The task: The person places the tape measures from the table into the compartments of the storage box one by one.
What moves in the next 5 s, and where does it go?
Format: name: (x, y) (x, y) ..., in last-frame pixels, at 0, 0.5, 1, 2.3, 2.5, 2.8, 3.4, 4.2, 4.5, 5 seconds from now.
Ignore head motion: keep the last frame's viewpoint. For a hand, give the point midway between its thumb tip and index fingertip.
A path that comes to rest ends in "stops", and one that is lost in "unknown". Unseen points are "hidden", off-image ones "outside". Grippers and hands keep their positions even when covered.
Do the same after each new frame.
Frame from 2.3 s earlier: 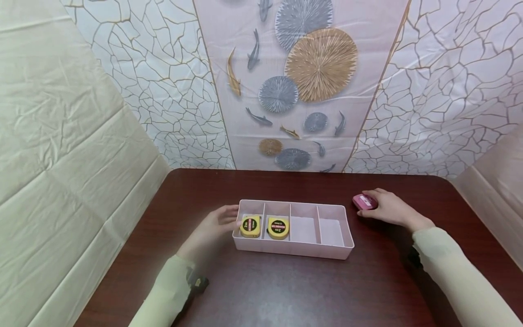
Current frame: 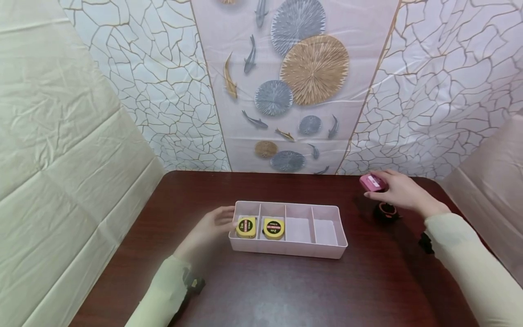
pink tape measure: (373, 183) (380, 173) (386, 166) (404, 136) (404, 136) (398, 133) (385, 131) (372, 131) (365, 131) (353, 133)
right hand: (371, 183) (379, 174) (384, 167) (402, 135) (402, 134) (397, 132) (385, 131) (372, 133) (365, 134) (356, 136)

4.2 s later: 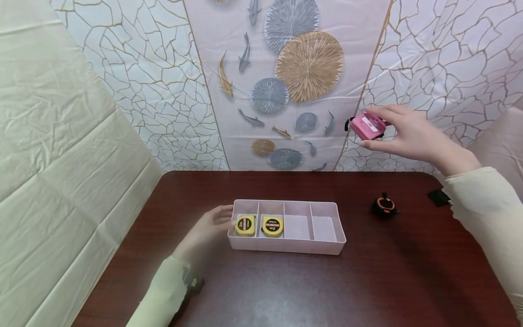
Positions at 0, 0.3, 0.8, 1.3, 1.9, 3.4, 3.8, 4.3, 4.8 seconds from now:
pink tape measure: (368, 127) (361, 128) (348, 130) (340, 135) (330, 145) (320, 165) (319, 172) (314, 180) (313, 186)
right hand: (368, 129) (361, 130) (351, 132) (342, 139) (333, 147) (322, 167) (320, 175) (315, 182) (315, 187)

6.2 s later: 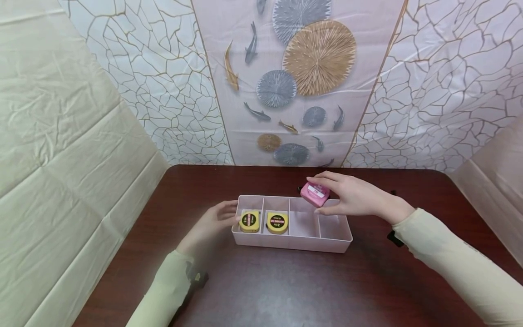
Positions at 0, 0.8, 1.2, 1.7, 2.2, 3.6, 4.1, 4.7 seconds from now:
pink tape measure: (315, 193) (311, 201) (311, 203) (310, 207) (310, 211) (308, 217) stops
right hand: (316, 196) (312, 203) (311, 206) (311, 210) (311, 213) (309, 220) stops

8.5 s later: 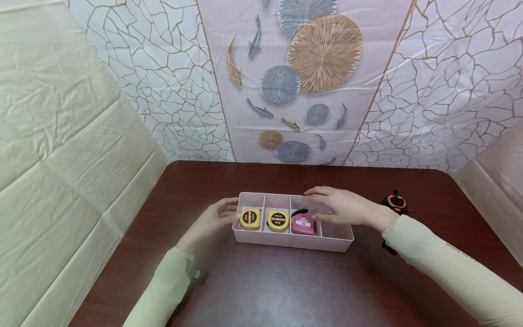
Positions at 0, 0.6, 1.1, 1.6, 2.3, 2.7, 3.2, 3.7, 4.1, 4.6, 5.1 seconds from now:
right hand: (312, 208) (316, 204) (323, 199) (332, 196) (336, 194) (339, 195) (340, 196) (342, 195) (343, 194) (350, 191) (358, 191)

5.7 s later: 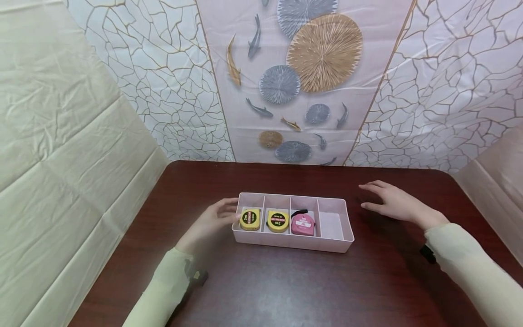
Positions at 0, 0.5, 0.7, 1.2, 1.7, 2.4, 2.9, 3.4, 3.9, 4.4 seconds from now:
right hand: (364, 195) (370, 195) (373, 195) (385, 199) (388, 200) (389, 200) (393, 202) stops

